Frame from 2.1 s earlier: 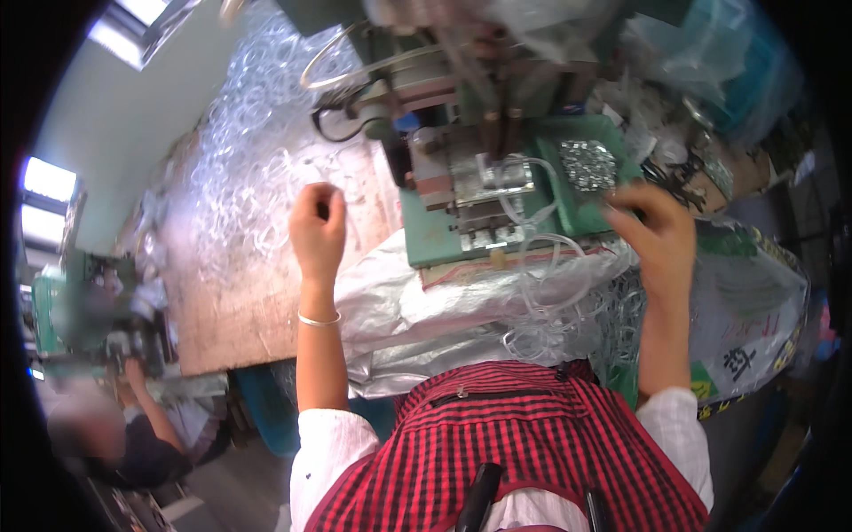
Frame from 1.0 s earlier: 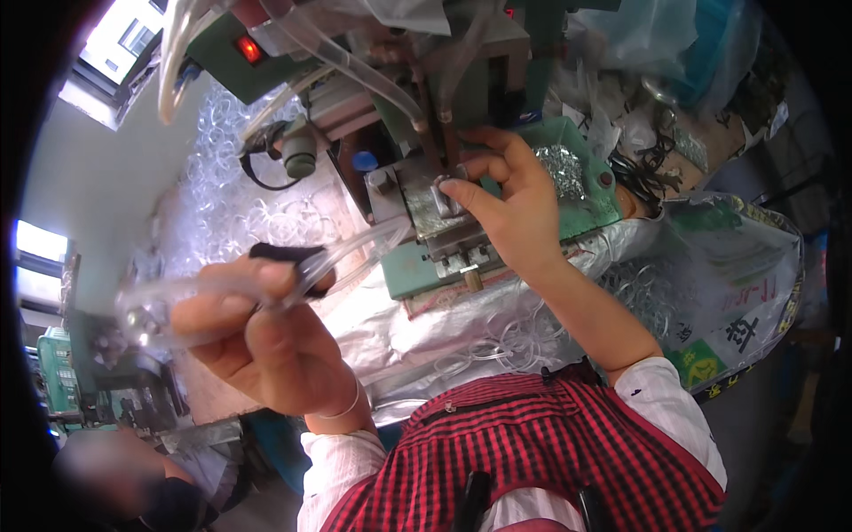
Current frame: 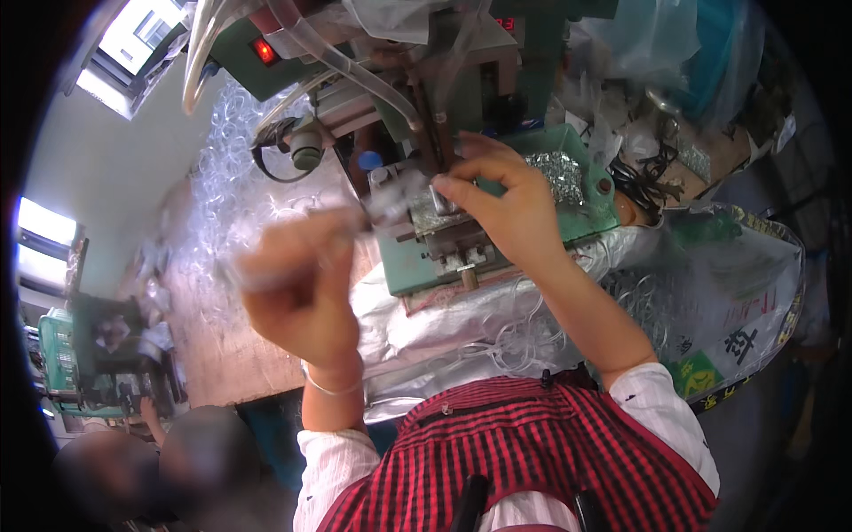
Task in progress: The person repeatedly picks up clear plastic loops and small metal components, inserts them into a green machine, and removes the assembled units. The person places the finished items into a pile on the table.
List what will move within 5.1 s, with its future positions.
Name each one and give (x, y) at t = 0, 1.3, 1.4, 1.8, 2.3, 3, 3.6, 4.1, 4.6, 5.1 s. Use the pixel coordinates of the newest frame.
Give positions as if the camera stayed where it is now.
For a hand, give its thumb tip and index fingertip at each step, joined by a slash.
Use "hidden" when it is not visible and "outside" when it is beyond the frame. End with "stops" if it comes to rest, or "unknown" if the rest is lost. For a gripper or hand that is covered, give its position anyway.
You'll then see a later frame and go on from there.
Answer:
clear plastic eyeglass frame: (333, 229) (489, 248) (483, 251) (483, 251) (483, 251) hidden hidden hidden hidden hidden
clear plastic eyeglass frame: hidden hidden hidden hidden (283, 233) (319, 153) (481, 243) (477, 253) stops
small metal hinge: hidden hidden hidden hidden (551, 203) (448, 171) hidden hidden hidden hidden
left hand: (342, 229)/(316, 233) (452, 287)/(453, 269) (319, 274)/(306, 264) (273, 217)/(273, 208) (257, 226)/(271, 228) (302, 182)/(281, 173) (471, 260)/(474, 262) (466, 301)/(472, 291) (307, 263)/(298, 260) (256, 254)/(262, 259)
right hand: (447, 193)/(451, 178) (564, 201)/(566, 197) (570, 193)/(571, 190) (567, 192)/(569, 183) (544, 216)/(548, 177) (449, 184)/(463, 126) (581, 175)/(578, 164) (572, 206)/(575, 200) (549, 170)/(545, 159) (618, 202)/(616, 191)

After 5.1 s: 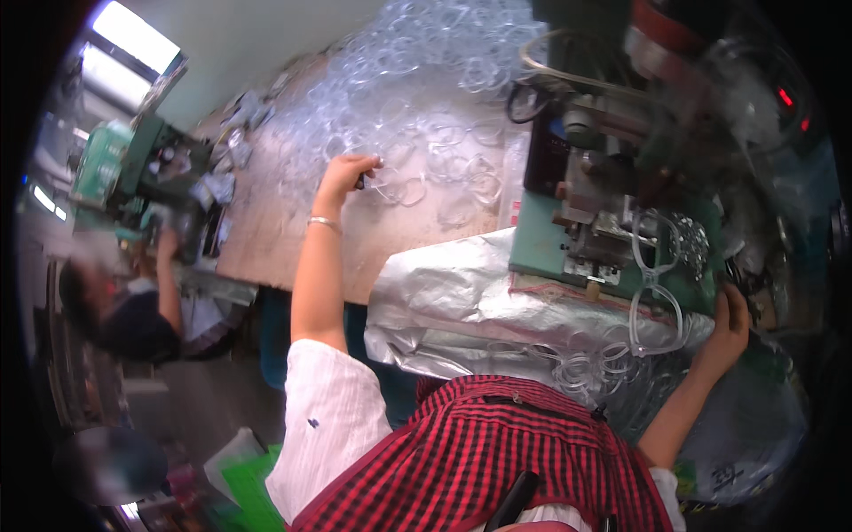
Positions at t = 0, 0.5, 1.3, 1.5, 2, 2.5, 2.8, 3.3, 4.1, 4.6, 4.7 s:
clear plastic eyeglass frame: (386, 184) (515, 195) (653, 275) (650, 273) (646, 281) (646, 281) (646, 281) (646, 281) hidden hidden hidden
clear plastic eyeglass frame: hidden hidden hidden hidden hidden hidden (429, 171) (516, 150) (657, 283) (649, 275) (638, 278)
left hand: (372, 157)/(374, 164) (511, 199)/(528, 155) (630, 249)/(656, 291) (635, 247)/(658, 288) (368, 173)/(366, 164) (355, 141)/(353, 152) (416, 160)/(409, 166) (494, 157)/(484, 143) (615, 286)/(628, 287) (621, 279)/(632, 281) (616, 287)/(629, 284)
right hand: (721, 293)/(723, 282) (639, 206)/(662, 164) (706, 248)/(712, 231) (682, 268)/(687, 258) (693, 254)/(696, 244) (721, 316)/(725, 308) (695, 281)/(713, 249) (643, 205)/(672, 157) (684, 267)/(689, 241) (681, 275)/(685, 262) (679, 271)/(684, 264)

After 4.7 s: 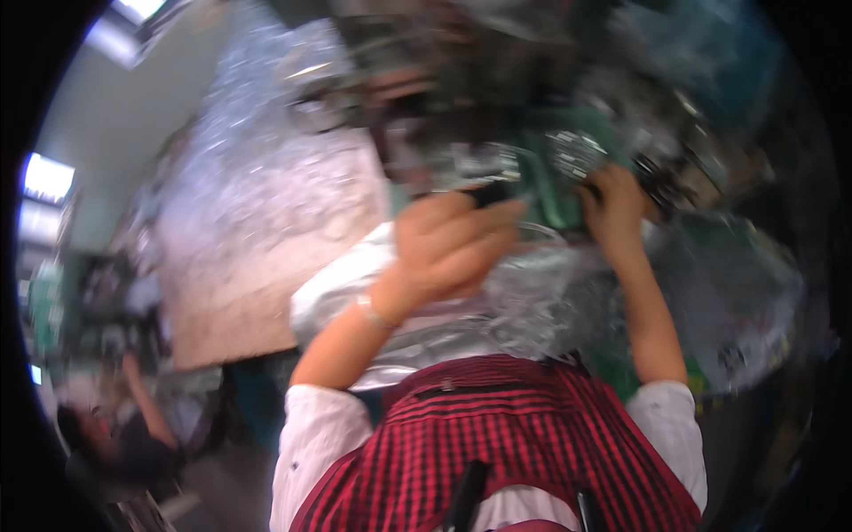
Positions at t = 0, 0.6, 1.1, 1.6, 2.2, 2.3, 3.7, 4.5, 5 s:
clear plastic eyeglass frame: hidden hidden (313, 179) (308, 181) (516, 217) (517, 217) (511, 220) hidden hidden
clear plastic eyeglass frame: hidden hidden hidden hidden hidden hidden (313, 182) (385, 170) (511, 216)
left hand: (501, 238)/(509, 230) (243, 165)/(243, 176) (317, 181)/(301, 172) (285, 188)/(284, 184) (513, 225)/(513, 225) (512, 226)/(513, 225) (311, 177)/(305, 183) (407, 171)/(397, 163) (499, 228)/(507, 227)
right hand: (588, 193)/(590, 184) (582, 157)/(581, 148) (604, 211)/(606, 193) (498, 144)/(512, 97) (614, 162)/(616, 144) (610, 174)/(612, 158) (556, 163)/(558, 140) (519, 164)/(524, 103) (590, 192)/(593, 186)

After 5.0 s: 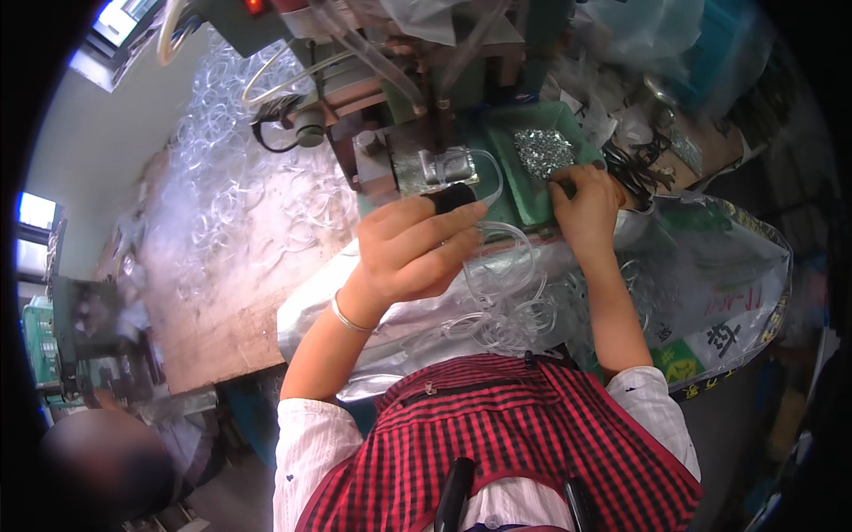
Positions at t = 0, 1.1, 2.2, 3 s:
left hand: (463, 232)/(469, 232) (293, 266)/(295, 255) (446, 234)/(445, 238) (465, 242)/(465, 242)
right hand: (558, 185)/(560, 178) (580, 190)/(581, 179) (543, 140)/(550, 103) (556, 180)/(562, 180)

